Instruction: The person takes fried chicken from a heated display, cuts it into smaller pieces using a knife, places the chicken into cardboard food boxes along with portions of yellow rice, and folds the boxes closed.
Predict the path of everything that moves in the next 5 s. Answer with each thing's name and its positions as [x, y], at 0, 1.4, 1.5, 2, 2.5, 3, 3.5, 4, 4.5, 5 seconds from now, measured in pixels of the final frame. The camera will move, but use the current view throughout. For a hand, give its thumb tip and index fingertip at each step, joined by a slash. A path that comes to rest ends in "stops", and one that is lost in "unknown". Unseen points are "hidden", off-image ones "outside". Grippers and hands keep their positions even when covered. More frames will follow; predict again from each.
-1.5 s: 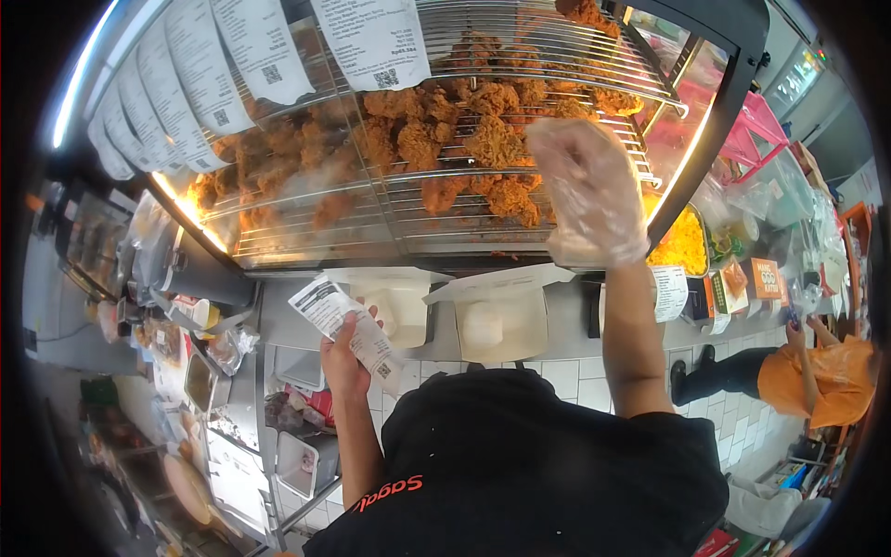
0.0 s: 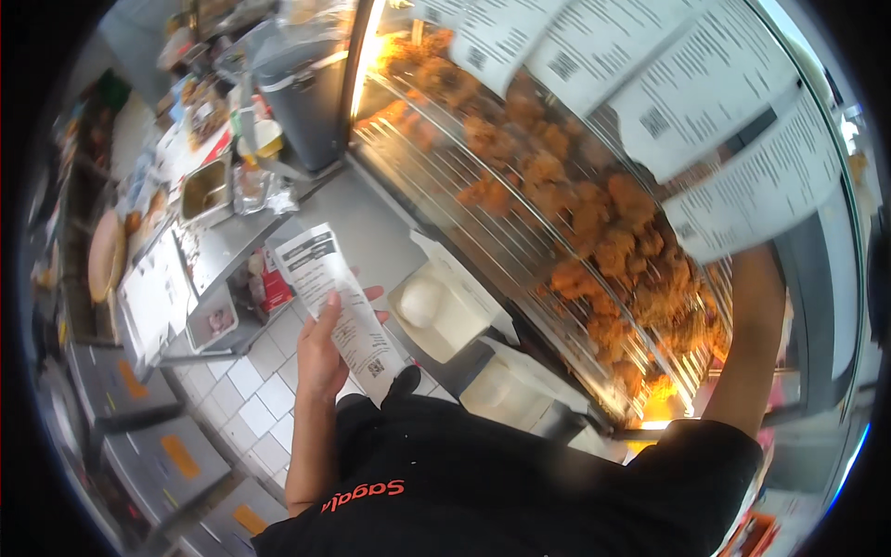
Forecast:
white printed order receipt: [341, 312] [201, 363] [205, 357] [156, 364] [145, 352] [140, 368] [135, 370] [124, 320] [97, 300] [95, 261]
beige frying pan with patties: [107, 253] [107, 253] [107, 253] [107, 253] [107, 253] [107, 253] [107, 253] [104, 249] [84, 228] [85, 186]
broad fried chicken fillet: hidden hidden hidden hidden outside [137, 269] [138, 208] [143, 227] [134, 224] [147, 224]
long craggy fried chicken piece: hidden hidden hidden hidden outside [170, 302] [158, 220] [154, 214] [151, 208] hidden
left hand: [332, 292]/[352, 273] [186, 359]/[209, 341] [191, 352]/[214, 336] [148, 357]/[167, 357] [138, 340]/[155, 336] [129, 356]/[144, 346] [132, 360]/[143, 360] [129, 306]/[135, 306] [105, 300]/[109, 297] [104, 263]/[109, 259]
right hand: [754, 212]/[752, 202] [347, 227]/[344, 198] [381, 245]/[380, 214] [685, 545]/[715, 518] outside [147, 251]/[151, 241] [133, 204]/[135, 199] [150, 228]/[142, 218] [147, 213]/[147, 203] [164, 244]/[152, 233]

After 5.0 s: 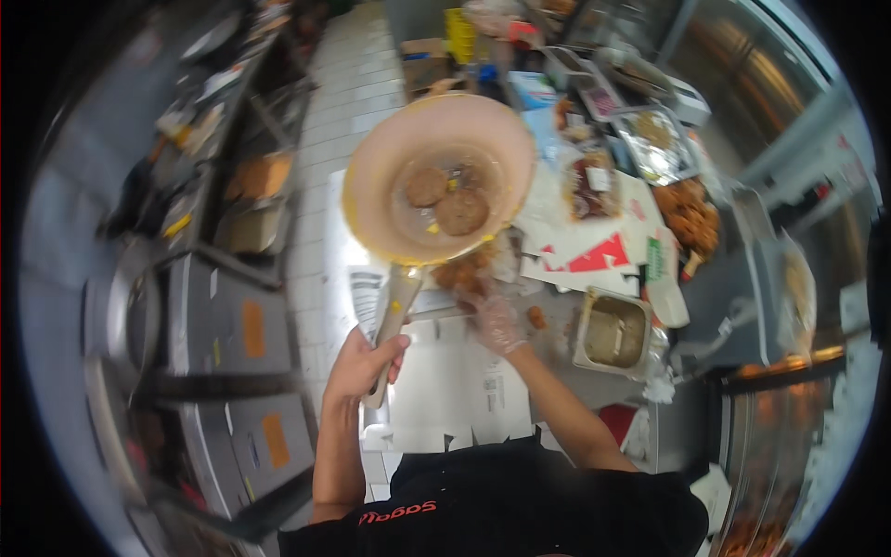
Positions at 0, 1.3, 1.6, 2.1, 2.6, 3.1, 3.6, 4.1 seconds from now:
white printed order receipt: [368, 306] [210, 224] [219, 146] [213, 155] [300, 214] [305, 305] [307, 340] [275, 329]
beige frying pan with patties: [439, 180] [167, 167] [180, 126] [183, 142] stops
broad fried chicken fillet: [459, 273] [458, 276] [458, 276] [458, 276] [458, 276] [458, 276] [477, 278] [413, 282]
left hand: [408, 339]/[408, 325] [220, 215]/[221, 221] [227, 135]/[229, 139] [222, 147]/[229, 145] [303, 202]/[317, 215] [308, 304]/[318, 307] [306, 340]/[318, 344] [276, 326]/[287, 327]
right hand: [470, 313]/[460, 288] [310, 305]/[322, 296] [315, 221]/[326, 215] [293, 223]/[307, 219] [286, 291]/[302, 296] [402, 361]/[425, 360] [476, 299]/[502, 277] [422, 253]/[428, 231]

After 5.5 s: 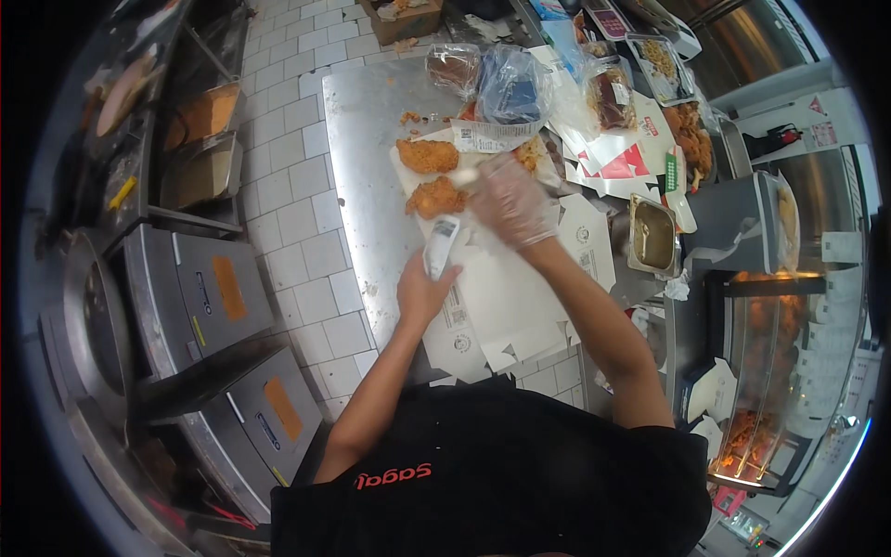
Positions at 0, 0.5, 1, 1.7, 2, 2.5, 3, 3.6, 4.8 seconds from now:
white printed order receipt: [441, 244] [471, 240] [418, 234] [424, 188] [391, 142] [388, 143] [448, 74] [468, 112] [415, 114]
white-handled knife: [480, 171] [629, 243] [607, 281] [551, 267] [491, 209] [465, 168] [466, 201] [463, 214] [433, 218]
flat white cardboard box blank: [518, 290] [530, 291] [465, 320] stops
white cutting board: [459, 188] [459, 188] [459, 188] [475, 191] stops
left hand: [456, 269]/[431, 253] [468, 265]/[460, 240] [407, 274]/[414, 247] [425, 211]/[408, 193] [409, 160]/[387, 150] [396, 160]/[379, 157] [439, 60]/[448, 76] [465, 99]/[466, 99] [411, 106]/[417, 108]
right hand: [480, 189]/[482, 168] [659, 249]/[656, 245] [624, 301]/[618, 289] [537, 302]/[544, 289] [477, 235]/[501, 227] [462, 194]/[483, 178] [491, 244]/[496, 242] [478, 244]/[484, 240] [455, 233]/[461, 238]

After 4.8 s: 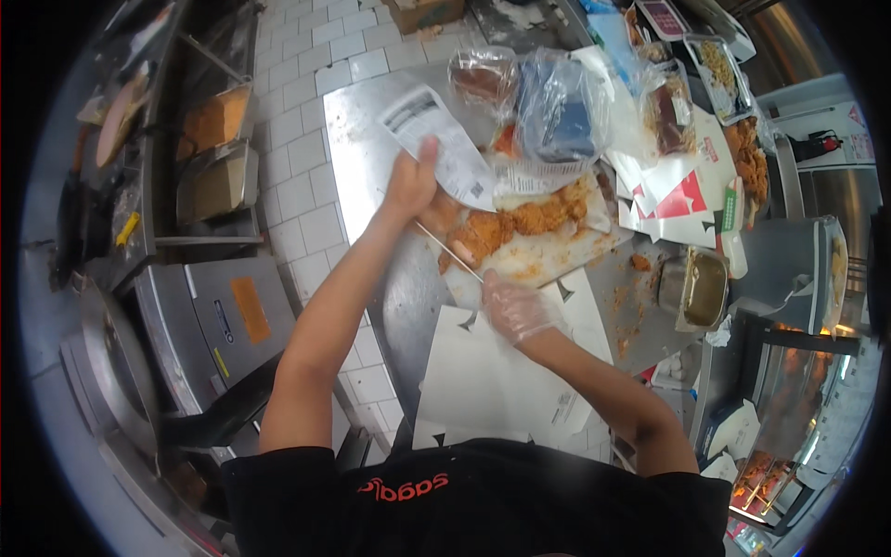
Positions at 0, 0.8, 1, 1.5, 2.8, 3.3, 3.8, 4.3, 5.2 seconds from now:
white printed order receipt: [437, 146] [477, 117] [474, 115] [488, 114] [327, 338] [391, 330] [397, 368] [321, 400] [566, 422]
broad fried chicken fillet: [476, 238] [476, 238] [476, 238] [476, 238] [505, 225] [723, 414] hidden hidden [718, 447]
oval fried chicken fillet: [440, 213] [440, 213] [440, 213] [440, 213] [440, 213] [440, 213] [440, 213] [421, 212] [722, 422]
white-handled knife: [464, 265] [495, 238] [490, 235] [501, 232] [554, 209] stops
left hand: [432, 140]/[439, 136] [473, 101]/[479, 101] [467, 98]/[472, 97] [483, 96]/[484, 95] [299, 342]/[307, 310] [370, 340]/[362, 302] [387, 372]/[381, 336] [299, 405]/[309, 375] [577, 419]/[547, 409]
right hand: [488, 286]/[494, 289] [509, 262]/[520, 265] [506, 257]/[516, 258] [517, 256]/[525, 260] [493, 232]/[496, 227] [733, 422]/[731, 412] [731, 427]/[739, 427] [413, 214]/[443, 164] [731, 423]/[736, 398]

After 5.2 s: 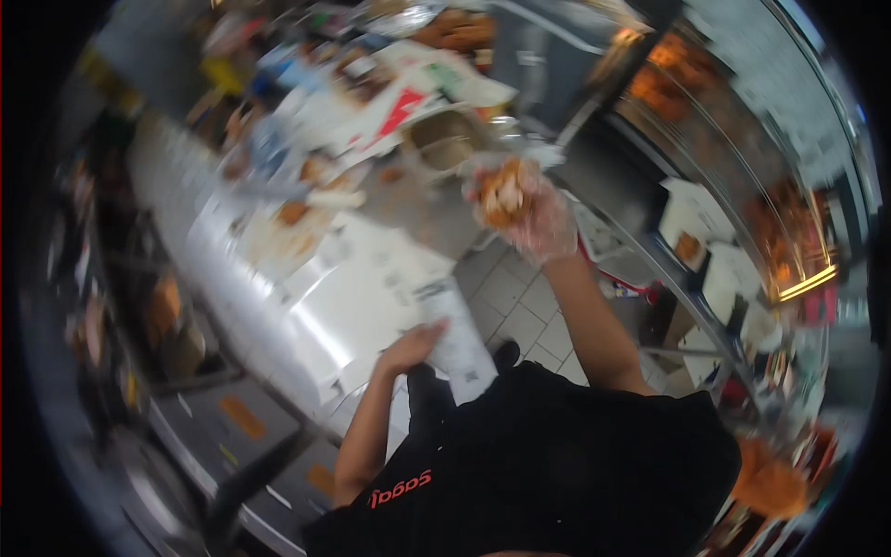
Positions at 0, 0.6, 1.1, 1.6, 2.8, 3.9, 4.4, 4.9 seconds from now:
white printed order receipt: [454, 337] [621, 231] [736, 210] [766, 233] [792, 285] [791, 322] [746, 365] [734, 355]
oval fried chicken fillet: [503, 194] [736, 298] [725, 294] stops
left hand: [446, 324]/[437, 339] [628, 226]/[617, 231] [742, 205]/[739, 214] [780, 211]/[776, 219] [796, 268]/[791, 265] [798, 314]/[789, 299] [752, 371]/[743, 368] [741, 362]/[731, 355]
right hand: [523, 185]/[502, 164] [731, 297]/[734, 298] [745, 266]/[740, 257] [759, 279]/[754, 269] [760, 305]/[760, 306] [772, 312]/[766, 312] [766, 311]/[763, 309] [765, 315]/[761, 316]

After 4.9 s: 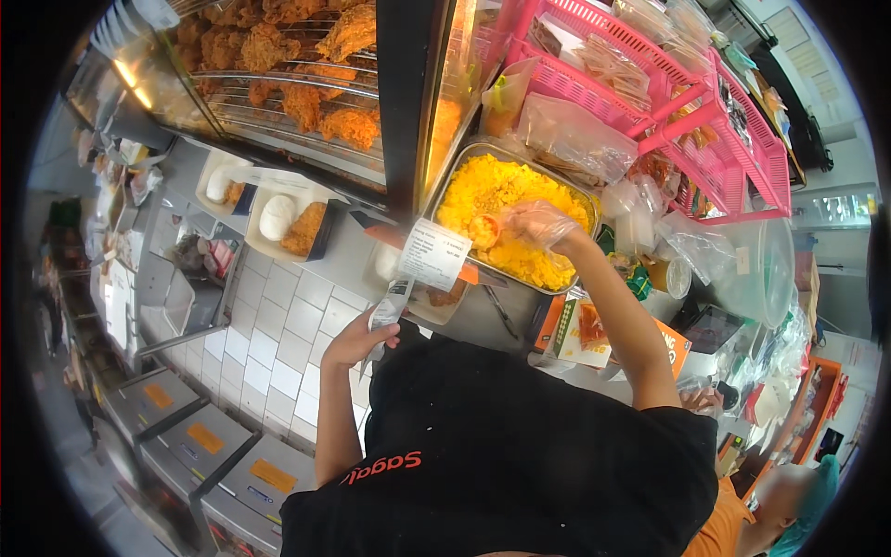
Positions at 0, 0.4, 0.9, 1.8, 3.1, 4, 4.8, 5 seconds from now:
white printed order receipt: [387, 315] [371, 312] [371, 300] [368, 301] [255, 230] [256, 251] [483, 312] [483, 312]
small orange scoop: [484, 230] [485, 224] [483, 234] [489, 229] [297, 228] [300, 234] [508, 231] [519, 205]
portion of yellow rice: hidden hidden [478, 238] [485, 227] [275, 235] stops
left hand: [397, 328]/[402, 312] [382, 320]/[382, 308] [378, 313]/[381, 301] [372, 312]/[376, 292] [259, 241]/[260, 231] [268, 255]/[270, 255] [511, 321]/[496, 303] [511, 318]/[497, 302]
right hand: [513, 228]/[510, 232] [491, 240]/[489, 234] [505, 235]/[501, 239] [519, 235]/[510, 238] [296, 261]/[297, 248] [319, 246]/[319, 255] [506, 245]/[503, 242] [518, 220]/[516, 216]

